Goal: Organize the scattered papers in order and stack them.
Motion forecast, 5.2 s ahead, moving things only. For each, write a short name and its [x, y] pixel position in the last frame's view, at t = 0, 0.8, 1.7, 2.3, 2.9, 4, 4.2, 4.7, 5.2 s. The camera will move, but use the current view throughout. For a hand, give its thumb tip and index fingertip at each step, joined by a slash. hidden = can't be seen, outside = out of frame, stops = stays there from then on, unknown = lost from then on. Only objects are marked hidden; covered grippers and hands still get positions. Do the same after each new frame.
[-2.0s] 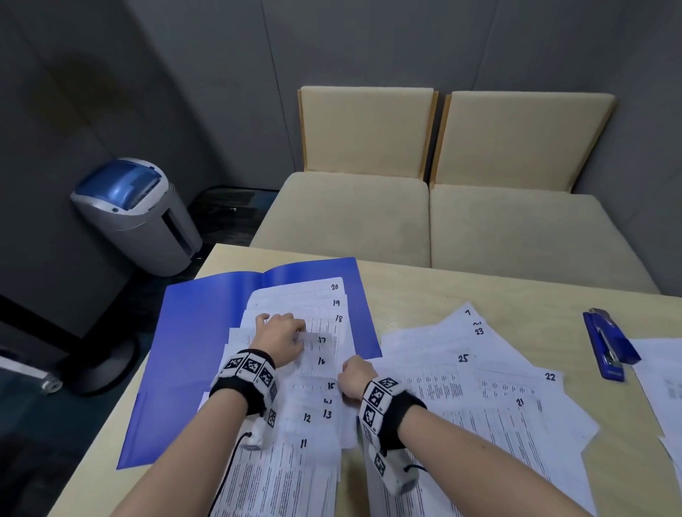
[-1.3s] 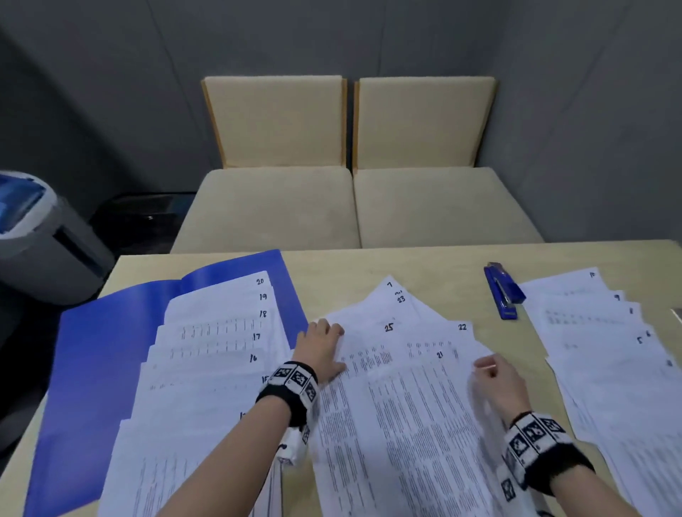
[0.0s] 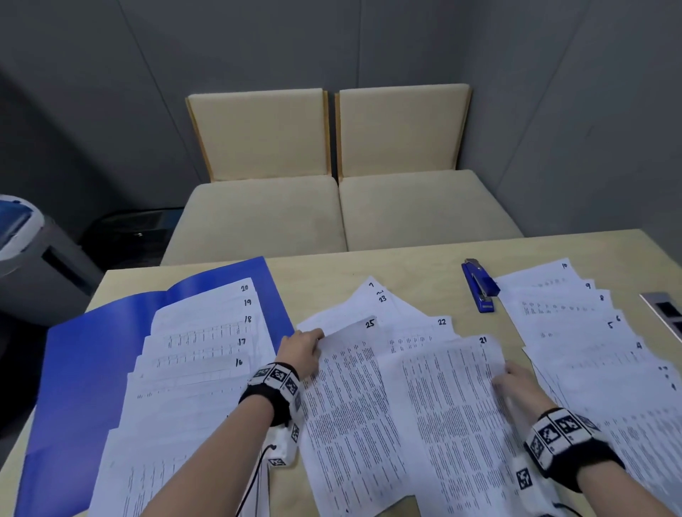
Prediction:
printed sheet numbered 21: [453, 426] [437, 434] [427, 402] [435, 355] [453, 300] [417, 404] [439, 371] [507, 278] [417, 407]
printed sheet numbered 22: [421, 334] [421, 334] [422, 318] [431, 298] [450, 215] [396, 325] [439, 291] [583, 215] [392, 320]
printed sheet numbered 23: [368, 309] [368, 309] [368, 309] [350, 321] [346, 260] [376, 319] [429, 274] [555, 179] [381, 313]
printed sheet numbered 25: [346, 416] [381, 424] stops
left hand: [314, 344]/[320, 344] [370, 333]/[363, 321] [383, 316]/[375, 317] [330, 329]/[326, 324] [321, 227]/[324, 224] [351, 308]/[351, 321] [339, 338]/[338, 339] [336, 346]/[323, 323] [317, 324]/[320, 326]
right hand: [500, 385]/[487, 377] [463, 385]/[459, 381] [461, 347]/[459, 341] [488, 305]/[480, 304] [513, 257]/[504, 250] [443, 337]/[447, 339] [486, 325]/[482, 313] [576, 268]/[587, 268] [440, 346]/[433, 342]

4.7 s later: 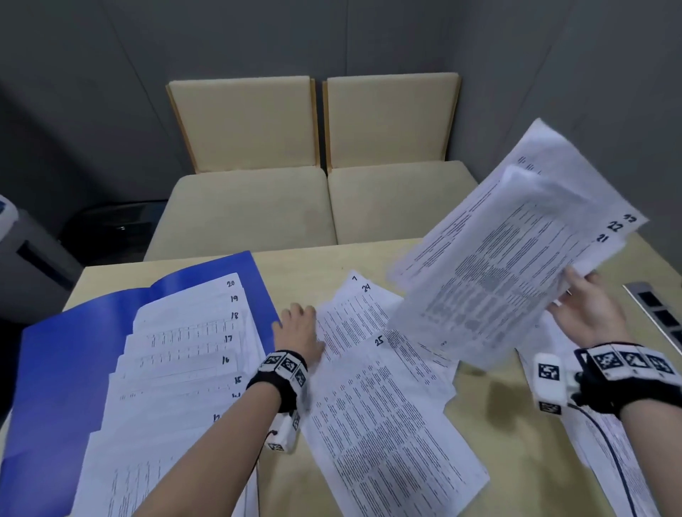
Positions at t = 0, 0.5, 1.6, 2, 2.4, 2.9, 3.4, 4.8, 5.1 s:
printed sheet numbered 21: [496, 272] [406, 402] [449, 306] [464, 339] [396, 418] [379, 413] [370, 405] [409, 369] [409, 369]
printed sheet numbered 22: [570, 208] [381, 314] [482, 234] [428, 284] [379, 328] [357, 336] [345, 321] hidden hidden
printed sheet numbered 23: [543, 171] [370, 306] [479, 223] [423, 275] [374, 320] [352, 327] [345, 311] hidden hidden
printed sheet numbered 24: [357, 320] [344, 300] [477, 210] [477, 211] [352, 327] [331, 330] [323, 315] hidden hidden
printed sheet numbered 25: [389, 432] [389, 432] [372, 406] [337, 383] [330, 322] [363, 311] [351, 295] hidden hidden
printed sheet numbered 7: [354, 278] [354, 278] [354, 278] [354, 278] [354, 278] [395, 310] [423, 300] [510, 259] [521, 231]
printed sheets numbered 1–10: [591, 437] [591, 437] [591, 437] [591, 437] [591, 437] [591, 437] [591, 437] [591, 437] [676, 378]
left hand: [325, 342]/[311, 319] [306, 320]/[308, 322] [311, 342]/[306, 347] [289, 320]/[285, 328] [303, 330]/[301, 334] [309, 363]/[311, 336] [296, 348]/[293, 318] [461, 265]/[462, 262] [487, 244]/[482, 235]
right hand: [563, 261]/[574, 260] [429, 340]/[422, 336] [511, 286]/[530, 293] [507, 291]/[522, 295] [422, 363]/[419, 355] [423, 331]/[432, 309] [463, 311]/[464, 305] [583, 337]/[566, 308] [594, 332]/[600, 322]

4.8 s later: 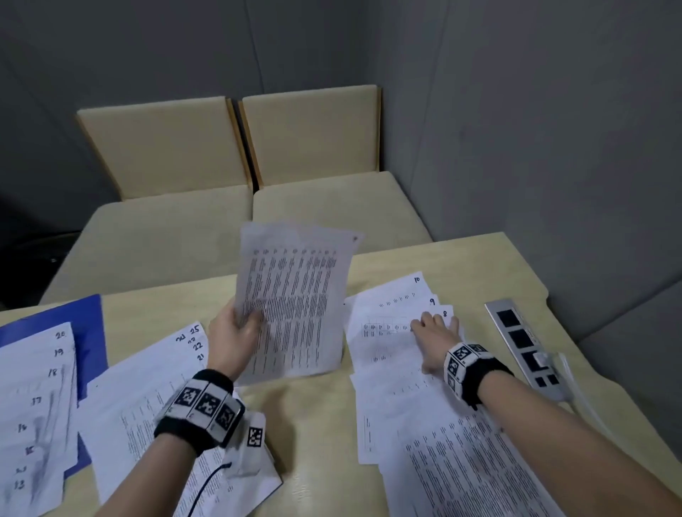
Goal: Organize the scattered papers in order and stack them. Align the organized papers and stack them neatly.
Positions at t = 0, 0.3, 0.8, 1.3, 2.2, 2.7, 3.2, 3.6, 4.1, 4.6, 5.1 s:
printed sheet numbered 7: [295, 302] [321, 267] [373, 328] [363, 388] [384, 338] [393, 312] [406, 268] [397, 294] [391, 300] [458, 155] hidden
printed sheets numbered 1–10: [437, 426] [441, 429] [469, 459] [457, 454] [440, 451] [434, 435] [420, 403] [419, 403] [415, 386] [443, 276] [433, 299]
left hand: [258, 308]/[260, 304] [296, 281]/[293, 272] [346, 340]/[345, 332] [338, 358]/[333, 373] [376, 401]/[342, 378] [378, 390]/[378, 365] [367, 358]/[365, 333] [363, 360]/[356, 349] [370, 367]/[357, 348] [376, 263]/[379, 235] [382, 321]/[363, 296]
right hand: [429, 367]/[418, 334] [432, 363]/[430, 354] [444, 367]/[452, 357] [458, 377]/[469, 335] [462, 432]/[502, 375] [450, 415]/[487, 384] [449, 389]/[452, 367] [455, 377]/[470, 355] [454, 384]/[468, 359] [477, 286]/[483, 263] [456, 320]/[478, 299]

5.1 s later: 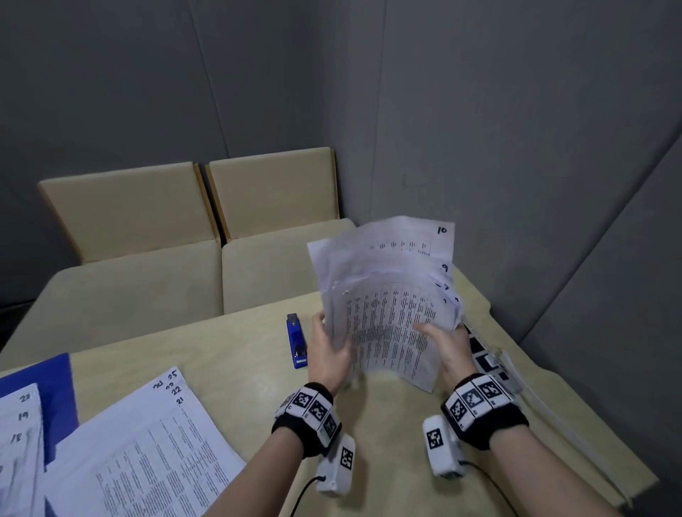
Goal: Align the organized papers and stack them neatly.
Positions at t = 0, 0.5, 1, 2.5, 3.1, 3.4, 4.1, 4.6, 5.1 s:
printed sheets numbered 11–20: [19, 453] [19, 453] [19, 453] [19, 453] [19, 453] outside outside outside outside
printed sheets numbered 1–10: [389, 309] [388, 324] [391, 328] [370, 416] [352, 398] stops
left hand: [350, 335]/[333, 315] [349, 335]/[333, 318] [356, 249]/[327, 262] [249, 413]/[246, 394] outside outside outside outside outside
right hand: [411, 325]/[427, 308] [424, 333]/[434, 315] [412, 335]/[417, 319] [405, 404]/[414, 392] outside outside outside [8, 500]/[44, 476] outside/[55, 469]

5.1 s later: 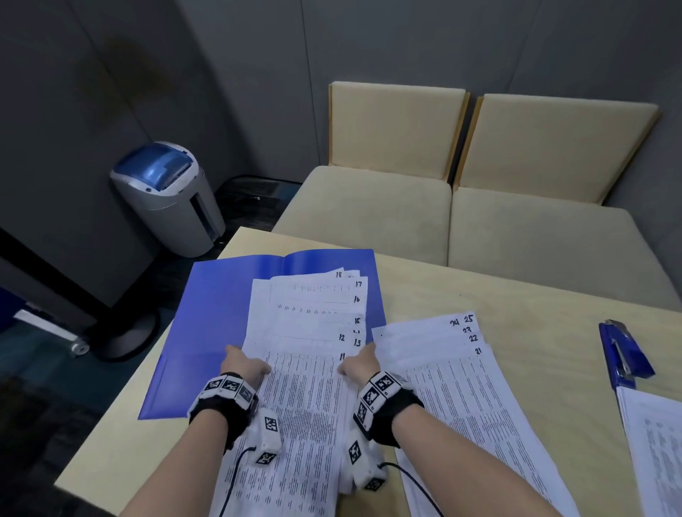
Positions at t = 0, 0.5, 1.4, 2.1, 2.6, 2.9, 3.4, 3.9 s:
printed sheets numbered 11–20: [302, 378] [319, 368] [656, 336] [650, 344] [642, 340] [625, 343] outside outside
printed sheets numbered 1–10: [655, 453] [655, 453] [655, 453] [655, 453] [655, 453] [655, 453] outside outside
left hand: [267, 373]/[238, 358] [290, 333]/[286, 323] [584, 308]/[544, 268] [564, 302]/[552, 276] [560, 311]/[542, 289] [543, 306]/[548, 299] [603, 353]/[621, 329] [640, 311]/[640, 306]
right hand: [345, 369]/[365, 346] [366, 354]/[364, 330] outside outside outside outside outside outside

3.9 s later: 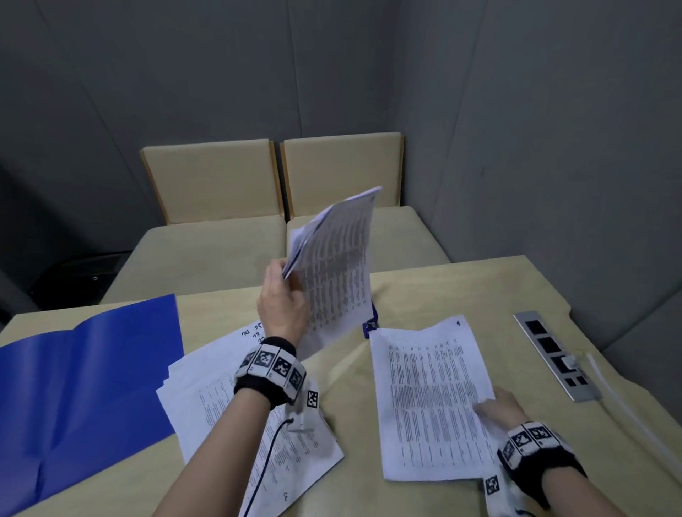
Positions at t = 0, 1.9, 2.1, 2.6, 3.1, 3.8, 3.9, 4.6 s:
printed sheet numbered 21: [229, 410] [221, 420] [202, 361] [212, 329] [219, 339] [250, 356] [250, 360] hidden
printed sheets numbered 1–10: [432, 400] [364, 411] [364, 411] [364, 411] [364, 411] [368, 416] [366, 414] [284, 353]
left hand: [289, 276]/[290, 273] [209, 401]/[204, 401] [193, 351]/[189, 339] [210, 345]/[194, 330] [204, 340]/[209, 336] [228, 357]/[231, 345] [225, 361]/[229, 353] [262, 349]/[266, 330]
right hand: [479, 411]/[475, 402] [289, 391]/[283, 386] [281, 356]/[279, 341] [288, 334]/[299, 313] [438, 411]/[466, 390] [439, 427]/[450, 422] [443, 417]/[441, 405] [361, 354]/[359, 339]

